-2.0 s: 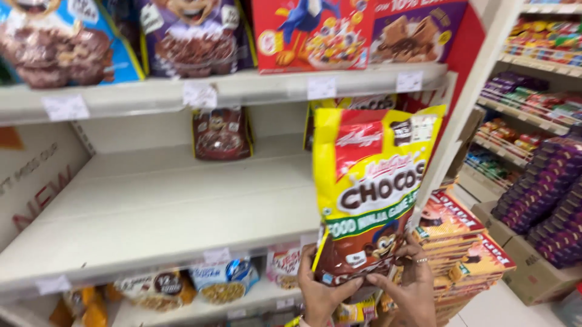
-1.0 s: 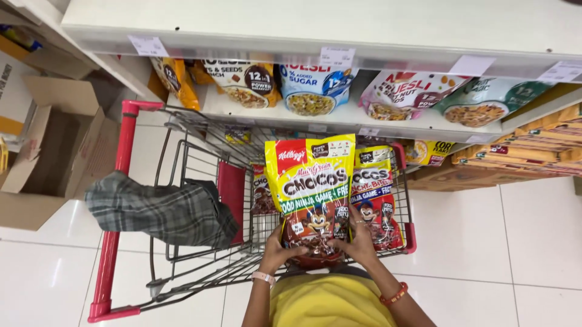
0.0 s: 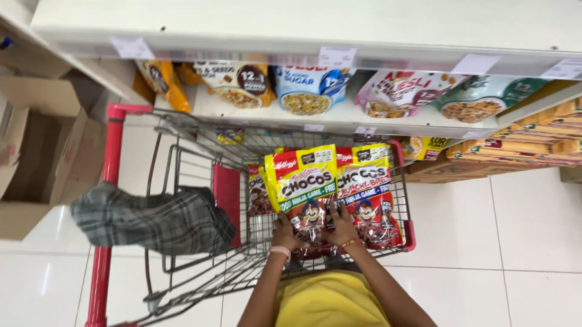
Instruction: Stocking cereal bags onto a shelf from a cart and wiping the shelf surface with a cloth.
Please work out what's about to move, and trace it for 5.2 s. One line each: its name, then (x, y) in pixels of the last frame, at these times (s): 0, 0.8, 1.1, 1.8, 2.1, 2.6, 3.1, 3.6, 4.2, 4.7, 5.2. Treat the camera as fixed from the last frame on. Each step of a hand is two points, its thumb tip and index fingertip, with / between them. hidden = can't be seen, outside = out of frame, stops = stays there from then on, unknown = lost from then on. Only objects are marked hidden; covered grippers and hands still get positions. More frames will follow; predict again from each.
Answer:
yellow and brown Chocos bag: (306, 195) (276, 180) (276, 180) (276, 180) (276, 180) (276, 180) (276, 180) (276, 180) (276, 180) hidden hidden
yellow and brown Chocos bag: outside outside outside outside outside outside (337, 163) (311, 204) (313, 203) (278, 180) (278, 180)
left hand: (311, 249)/(278, 212) (530, 81)/(530, 43) outside outside outside (555, 50)/(508, 7) unknown
right hand: (320, 235)/(333, 201) (578, 58)/outside outside outside outside (532, 72)/(538, 66) (378, 217)/(393, 196) (339, 232)/(346, 224) (342, 223)/(352, 212) (485, 124)/(493, 113) outside

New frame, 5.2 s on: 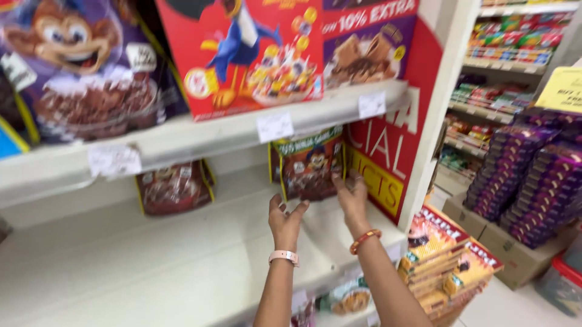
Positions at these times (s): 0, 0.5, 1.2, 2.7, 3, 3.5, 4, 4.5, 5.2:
yellow and brown Chocos bag: (311, 165) (306, 162) (308, 176) outside outside outside outside outside outside
left hand: (306, 201)/(280, 192) (315, 183)/(288, 166) (317, 201)/(280, 206) outside outside outside outside outside outside
right hand: (336, 175)/(349, 170) (332, 161)/(338, 163) (329, 189)/(341, 190) outside outside outside outside outside outside

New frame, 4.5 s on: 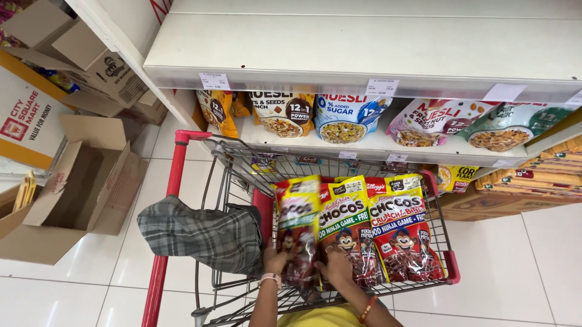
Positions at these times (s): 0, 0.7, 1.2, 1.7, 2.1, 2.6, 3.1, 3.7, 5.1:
yellow and brown Chocos bag: (348, 229) (348, 231) (341, 231) (341, 216) (341, 216) (314, 214) (398, 211) (366, 219) (366, 244)
yellow and brown Chocos bag: (298, 229) (293, 233) (291, 244) (291, 244) (300, 242) (305, 221) stops
grey plaid cloth: (202, 236) (202, 236) (202, 228) (352, 248) (368, 234) (364, 230) (451, 223) (436, 219) (472, 58)
left hand: (289, 258)/(272, 239) (315, 259)/(314, 235) (255, 229)/(250, 221) (309, 202)/(306, 197) (300, 194)/(301, 190) (352, 223)/(355, 217) (374, 203)/(370, 168) (345, 181)/(333, 190) (366, 68)/(374, 44)
right hand: (318, 265)/(323, 246) (336, 266)/(339, 242) (320, 254)/(323, 245) (385, 229)/(375, 225) (401, 246)/(387, 241) (349, 227)/(363, 205) (432, 204)/(424, 191) (456, 196)/(441, 183) (527, 74)/(542, 54)

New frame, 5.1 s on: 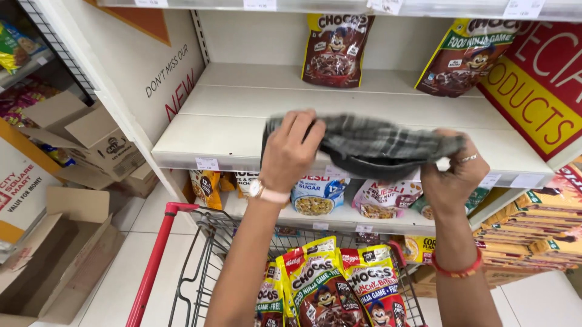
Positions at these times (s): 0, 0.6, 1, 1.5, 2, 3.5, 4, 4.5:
grey plaid cloth: (364, 145) (308, 131) (228, 129) (189, 129) (244, 94) (287, 124) (475, 118) (456, 140)
left hand: (313, 150)/(316, 135) (288, 158)/(276, 147) (245, 153)/(233, 146) (243, 146)/(238, 137) (260, 164)/(252, 157) (228, 149)/(216, 134) unknown
right hand: (422, 156)/(424, 144) (295, 119)/(324, 113) (242, 151)/(237, 132) (196, 157)/(181, 147) (240, 101)/(247, 91) (296, 138)/(292, 125) (475, 130)/(483, 122) (454, 157)/(462, 150)

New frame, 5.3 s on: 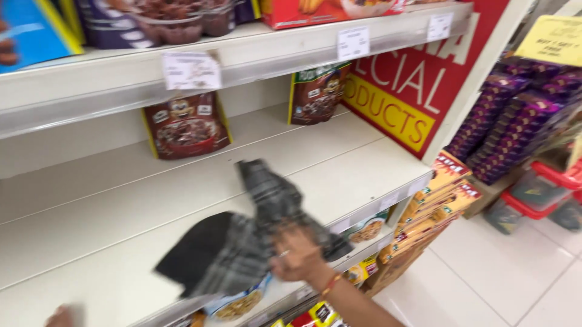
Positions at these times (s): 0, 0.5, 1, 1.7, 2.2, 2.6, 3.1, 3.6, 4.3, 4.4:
grey plaid cloth: (250, 238) (372, 178) (324, 189) (58, 324) (30, 316) (272, 181) (383, 150) (262, 222) outside outside
right hand: (271, 257)/(272, 237) (401, 185)/(398, 175) (339, 208)/(338, 198) outside outside (298, 200)/(281, 175) (395, 184)/(398, 156) (270, 266)/(275, 233) outside outside

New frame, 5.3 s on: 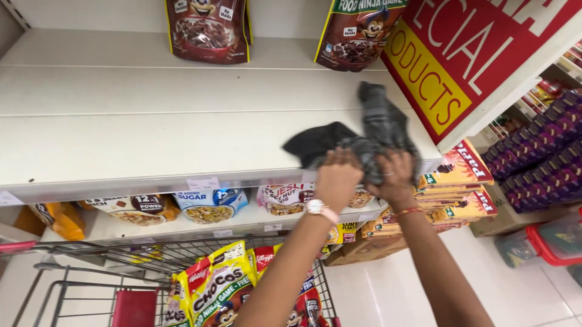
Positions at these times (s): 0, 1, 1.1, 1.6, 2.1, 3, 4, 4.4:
yellow and brown Chocos bag: (220, 291) (220, 291) (220, 291) (220, 291) (220, 291) (220, 291) (235, 312) (226, 316)
grey plaid cloth: (364, 145) (285, 99) (240, 99) (10, 149) (176, 150) (365, 205) (250, 289) (265, 284)
left hand: (348, 170)/(347, 152) (259, 111)/(249, 93) (216, 112)/(205, 93) outside (192, 186)/(158, 169) (328, 221)/(341, 212) (202, 308)/(212, 302) (218, 288)/(220, 286)
right hand: (361, 178)/(377, 157) (266, 111)/(275, 97) (222, 111)/(232, 96) (3, 180)/outside (203, 188)/(180, 160) (359, 232)/(370, 218) (216, 300)/(222, 276) (242, 298)/(242, 270)

